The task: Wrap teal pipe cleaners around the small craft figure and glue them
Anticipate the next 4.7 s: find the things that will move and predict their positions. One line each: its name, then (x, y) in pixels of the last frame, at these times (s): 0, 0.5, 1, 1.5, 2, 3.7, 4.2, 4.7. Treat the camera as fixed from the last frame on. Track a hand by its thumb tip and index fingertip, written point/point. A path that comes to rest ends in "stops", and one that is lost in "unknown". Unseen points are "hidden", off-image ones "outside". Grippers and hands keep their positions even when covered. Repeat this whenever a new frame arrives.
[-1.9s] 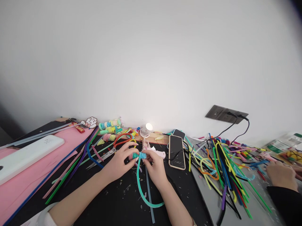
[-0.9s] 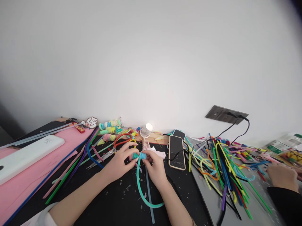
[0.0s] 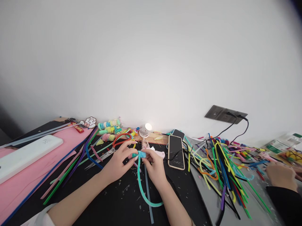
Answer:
small pink, teal and blue craft figure: (137, 154) (137, 155) (137, 153) (128, 146) (124, 142) (124, 146) (127, 149) (128, 154)
teal pipe cleaner: (142, 191) (142, 192) (143, 188) (146, 176) (141, 163) (137, 167) (140, 174) (144, 192)
pink hot glue gun: (148, 148) (148, 148) (148, 148) (147, 150) (151, 148) hidden hidden (155, 150)
left hand: (134, 155)/(137, 156) (134, 156)/(138, 157) (136, 156)/(138, 147) (129, 148)/(129, 143) (129, 144)/(126, 138) (125, 147)/(127, 144) (131, 153)/(130, 147) (132, 159)/(133, 154)
right hand: (144, 159)/(140, 152) (144, 160)/(140, 153) (144, 157)/(141, 151) (155, 160)/(151, 146) (159, 157)/(155, 144) unknown

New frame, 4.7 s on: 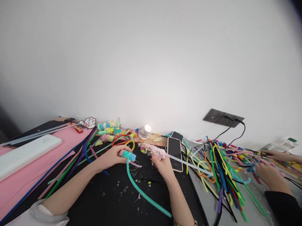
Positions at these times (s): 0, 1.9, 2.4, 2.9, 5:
small pink, teal and blue craft figure: (127, 155) (127, 155) (128, 155) (128, 156) (132, 162)
teal pipe cleaner: (143, 193) (132, 193) (132, 194) (132, 195) (169, 172)
pink hot glue gun: (154, 151) hidden hidden (150, 152) (147, 151)
left hand: (131, 160)/(132, 155) (128, 159)/(130, 152) (127, 160)/(128, 152) (127, 160)/(128, 153) (132, 165)/(131, 162)

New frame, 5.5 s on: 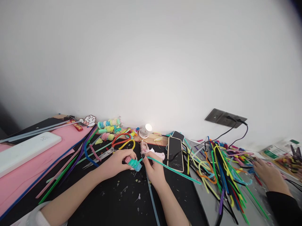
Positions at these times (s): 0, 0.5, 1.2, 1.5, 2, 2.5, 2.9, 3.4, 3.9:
small pink, teal and blue craft figure: (133, 163) (134, 164) (137, 167) (136, 159) (131, 147) (131, 147) (131, 147) (132, 151) (133, 152)
teal pipe cleaner: (170, 169) (169, 166) (163, 149) (163, 149) (159, 169) stops
right hand: (144, 156)/(144, 164) (144, 156)/(144, 162) (143, 157)/(144, 160) (143, 155)/(146, 160) (140, 157)/(139, 165) (140, 158)/(139, 164) (140, 159)/(141, 168) (140, 158)/(139, 167) (142, 159)/(143, 167)

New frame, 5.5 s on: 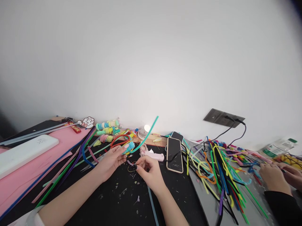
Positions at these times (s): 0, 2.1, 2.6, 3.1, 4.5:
teal pipe cleaner: (147, 136) (150, 159) (154, 165) (152, 171) (153, 163)
pink hot glue gun: (147, 153) (164, 145) (155, 151) (148, 156) (147, 155)
right hand: (135, 166)/(135, 167) (161, 150)/(163, 144) (149, 155)/(148, 148) (144, 161)/(143, 160) (144, 162)/(142, 159)

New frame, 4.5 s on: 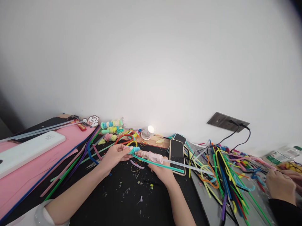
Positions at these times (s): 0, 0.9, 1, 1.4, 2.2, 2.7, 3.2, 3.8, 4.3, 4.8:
small pink, teal and blue craft figure: (133, 151) (133, 151) (133, 151) (132, 151) (129, 144) (118, 135) (115, 131) (136, 152) (136, 154) (138, 160)
teal pipe cleaner: (157, 164) (157, 159) (158, 159) (156, 158) (143, 154) (137, 143) (103, 102) (160, 165) (161, 165) (164, 165)
left hand: (136, 149)/(127, 152) (137, 150)/(127, 152) (137, 150)/(128, 152) (138, 152)/(128, 152) (130, 144)/(125, 146) (115, 136)/(114, 135) (111, 134)/(110, 133) (137, 151)/(130, 152) (139, 158)/(132, 154) (138, 163)/(134, 161)
right hand: (147, 162)/(146, 160) (149, 160)/(149, 164) (149, 160)/(148, 162) (149, 160)/(146, 159) (155, 157)/(154, 150) (159, 160)/(156, 150) (159, 162)/(156, 150) (147, 160)/(148, 165) (150, 158)/(147, 166) (151, 157)/(149, 166)

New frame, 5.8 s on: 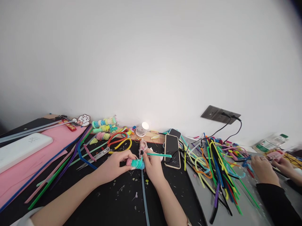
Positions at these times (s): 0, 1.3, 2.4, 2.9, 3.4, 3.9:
teal pipe cleaner: (157, 155) (155, 149) (155, 149) (154, 152) stops

